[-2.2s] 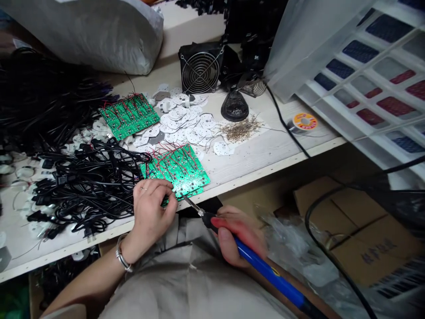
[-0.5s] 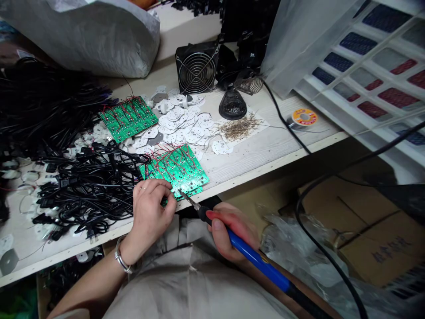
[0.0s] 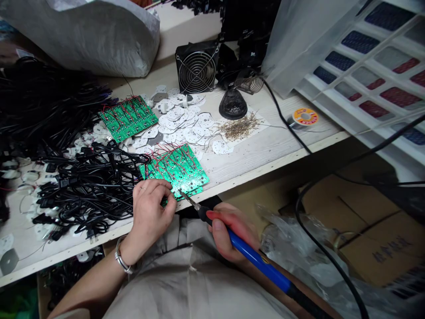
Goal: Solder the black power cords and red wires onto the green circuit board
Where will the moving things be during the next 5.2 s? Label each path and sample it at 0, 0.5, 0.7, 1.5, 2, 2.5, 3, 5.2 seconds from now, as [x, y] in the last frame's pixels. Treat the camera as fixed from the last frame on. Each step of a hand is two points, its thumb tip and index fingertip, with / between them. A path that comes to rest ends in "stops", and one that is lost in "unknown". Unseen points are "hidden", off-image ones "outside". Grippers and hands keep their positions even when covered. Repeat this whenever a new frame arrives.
blue soldering iron: [244, 249] [247, 251] [246, 253] [242, 255] [251, 247] [251, 246] [252, 244] [263, 215]
left hand: [170, 193]/[171, 200] [171, 195]/[173, 199] [171, 196]/[172, 201] [170, 197]/[172, 202] [171, 196]/[172, 202] [171, 196]/[172, 202] [170, 196]/[172, 202] [118, 109]/[121, 108]
right hand: [216, 219]/[208, 215] [219, 221]/[209, 217] [217, 224]/[207, 220] [214, 225]/[204, 223] [221, 218]/[212, 213] [222, 218]/[213, 213] [222, 217]/[214, 211] [238, 193]/[232, 184]

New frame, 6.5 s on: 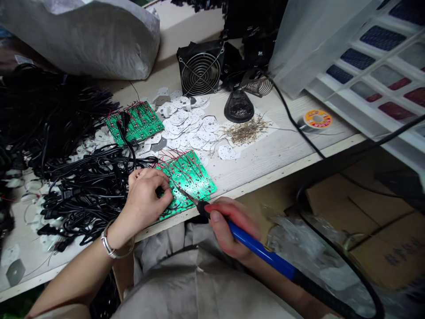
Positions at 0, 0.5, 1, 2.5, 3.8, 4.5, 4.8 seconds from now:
blue soldering iron: [246, 239] [232, 236] [228, 237] [244, 242] [232, 241] [249, 241] [252, 240]
right hand: [213, 210]/[206, 212] [203, 208]/[197, 211] [202, 210]/[195, 211] [212, 210]/[206, 211] [207, 213]/[199, 215] [220, 211]/[212, 210] [221, 211]/[214, 211]

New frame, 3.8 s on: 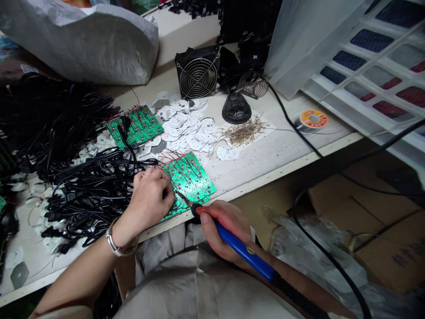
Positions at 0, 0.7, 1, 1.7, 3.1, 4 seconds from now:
blue soldering iron: [230, 239] [247, 239] [250, 238] [252, 240] [250, 234] [278, 233]
black power cord: [131, 154] [132, 153] [132, 152] [132, 153] [121, 147] [121, 147]
black power cord: hidden hidden hidden hidden [58, 154] [106, 173]
left hand: [170, 189]/[170, 196] [171, 190]/[169, 197] [171, 189]/[169, 197] [170, 190]/[169, 196] [56, 156]/[53, 151] [104, 177]/[102, 179]
right hand: [206, 212]/[198, 214] [219, 211]/[211, 209] [220, 210]/[213, 210] [221, 211]/[214, 211] [225, 211]/[219, 209] [252, 202]/[244, 194]

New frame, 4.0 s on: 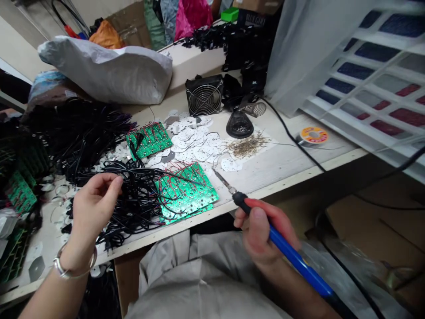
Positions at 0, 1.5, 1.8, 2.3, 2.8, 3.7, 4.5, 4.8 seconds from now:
blue soldering iron: [276, 237] [211, 214] [214, 212] [230, 216] [218, 221] [229, 222] [213, 215] [205, 212]
black power cord: [125, 175] [143, 184] [128, 174] [139, 173] stops
left hand: [123, 178]/[122, 180] [179, 203]/[182, 204] [164, 183]/[163, 185] [173, 182]/[172, 186] [172, 180]/[173, 184] stops
right hand: [252, 208]/[245, 200] [189, 199]/[187, 200] [197, 197]/[192, 195] [210, 198]/[205, 194] [199, 202]/[193, 203] [210, 200]/[203, 199] [193, 194]/[189, 196] [189, 194]/[186, 195]

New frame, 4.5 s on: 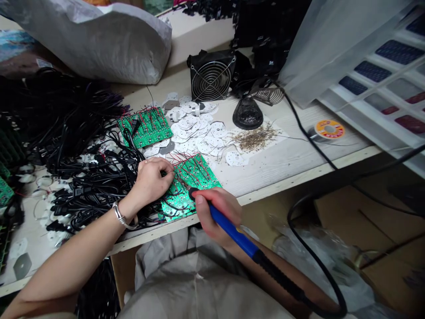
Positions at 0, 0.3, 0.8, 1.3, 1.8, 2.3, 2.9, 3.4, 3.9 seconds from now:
blue soldering iron: [222, 222] [213, 217] [210, 219] [241, 225] [244, 221] [243, 221] [242, 220] [230, 220] [215, 219]
right hand: [198, 196]/[194, 198] [193, 195]/[190, 197] [191, 195]/[187, 197] [215, 197]/[208, 195] [217, 195]/[211, 194] [216, 195]/[210, 193] [215, 194]/[209, 193] [205, 196]/[199, 199] [194, 196]/[189, 200]

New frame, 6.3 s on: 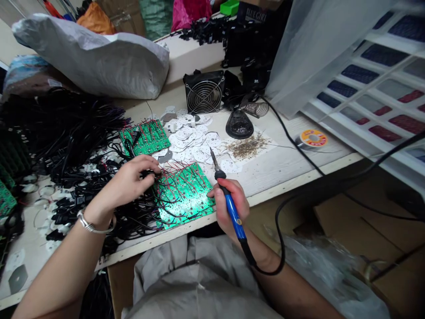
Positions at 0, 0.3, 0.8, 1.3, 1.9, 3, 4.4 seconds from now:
blue soldering iron: [230, 205] [232, 206] [230, 203] [232, 204] [229, 206] [229, 210] [252, 218]
black power cord: [131, 152] [127, 150] [88, 182] hidden hidden hidden hidden
black power cord: hidden hidden hidden hidden [95, 143] [134, 169] [137, 165]
left hand: [153, 175]/[161, 175] [137, 171]/[148, 170] [125, 194]/[128, 186] [117, 218]/[112, 196] [96, 149]/[94, 143] [177, 185]/[176, 190] [180, 178]/[177, 185]
right hand: [218, 192]/[217, 182] [216, 192]/[216, 183] [217, 192]/[217, 183] [217, 193]/[217, 186] [214, 195]/[214, 186] [216, 195]/[214, 188] [227, 197]/[222, 192]

